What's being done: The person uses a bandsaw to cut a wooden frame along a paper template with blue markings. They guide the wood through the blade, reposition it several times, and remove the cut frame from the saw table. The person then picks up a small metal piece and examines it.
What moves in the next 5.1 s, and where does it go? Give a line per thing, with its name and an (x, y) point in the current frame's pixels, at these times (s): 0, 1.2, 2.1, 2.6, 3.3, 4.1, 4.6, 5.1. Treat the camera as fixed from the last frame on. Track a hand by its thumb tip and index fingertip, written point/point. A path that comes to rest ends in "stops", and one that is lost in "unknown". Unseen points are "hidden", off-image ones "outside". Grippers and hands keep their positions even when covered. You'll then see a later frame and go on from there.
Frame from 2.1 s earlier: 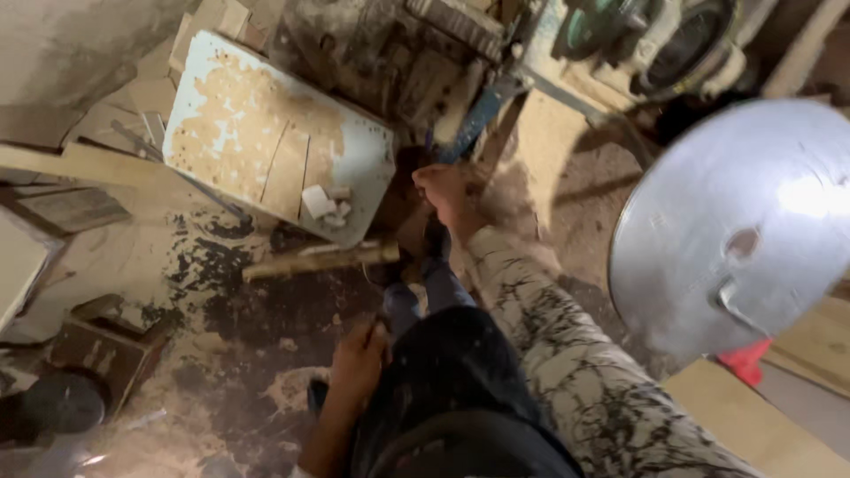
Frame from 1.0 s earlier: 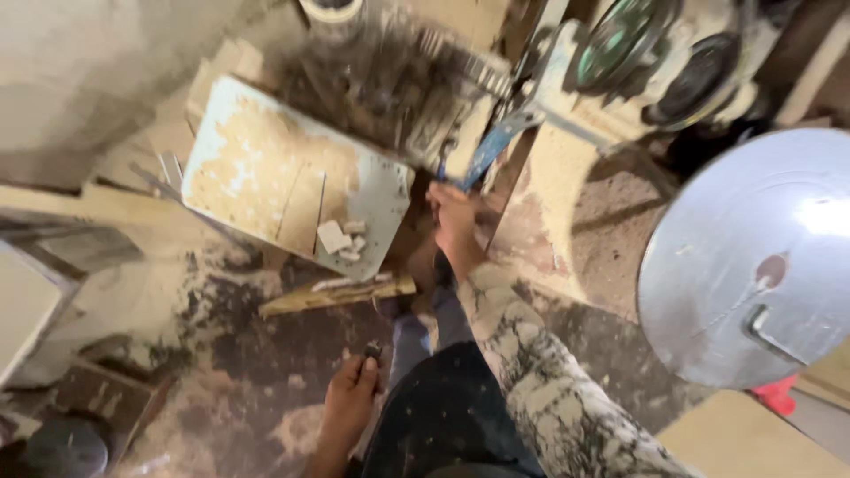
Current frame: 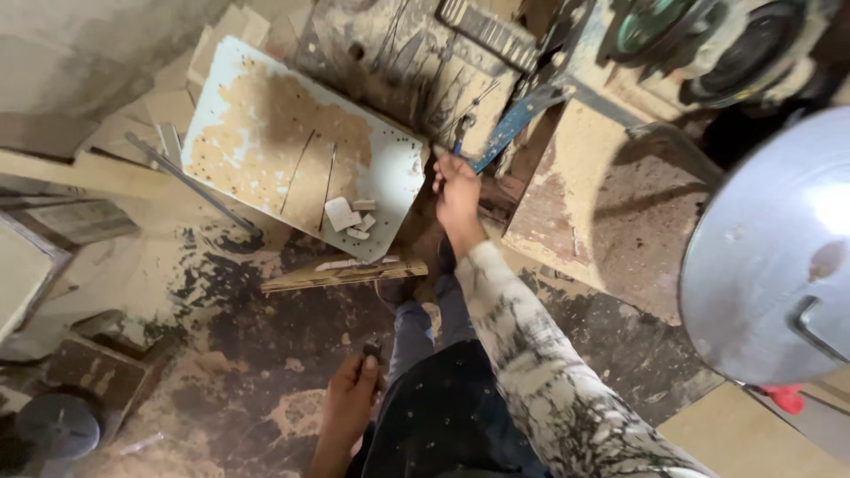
metal blade clamp with rod: (372, 353) outside outside outside outside outside outside outside
left hand: (372, 359)/(382, 368) outside outside outside outside outside outside outside
right hand: (446, 154)/(443, 157) outside outside outside outside outside outside outside

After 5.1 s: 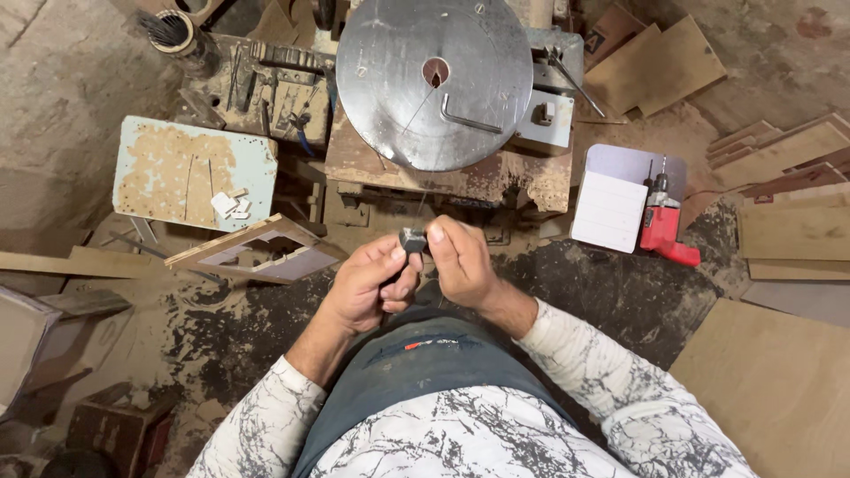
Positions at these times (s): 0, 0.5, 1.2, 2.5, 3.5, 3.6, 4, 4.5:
metal blade clamp with rod: (412, 242) (401, 233) (375, 215) (409, 164) (453, 68) (457, 71) (469, 79) (480, 80)
thin wire saw blade: (425, 199) (428, 176) (376, 125) (404, 111) (449, 37) (453, 38) (473, 41) (485, 43)
L-shaped metal hex key: (465, 121) (464, 132) (426, 218) (448, 167) hidden hidden hidden hidden
left hand: (399, 248)/(412, 261) (389, 240)/(402, 255) (365, 224)/(375, 239) (433, 150)/(428, 176) (483, 59)/(462, 74) (485, 68)/(467, 76) (498, 69)/(479, 80) (508, 73)/(486, 83)
right hand: (436, 232)/(431, 240) (461, 140)/(471, 124) (443, 229)/(435, 230) (452, 185)/(453, 200) (498, 76)/(480, 87) (502, 84)/(483, 97) (511, 95)/(489, 108) (519, 95)/(499, 108)

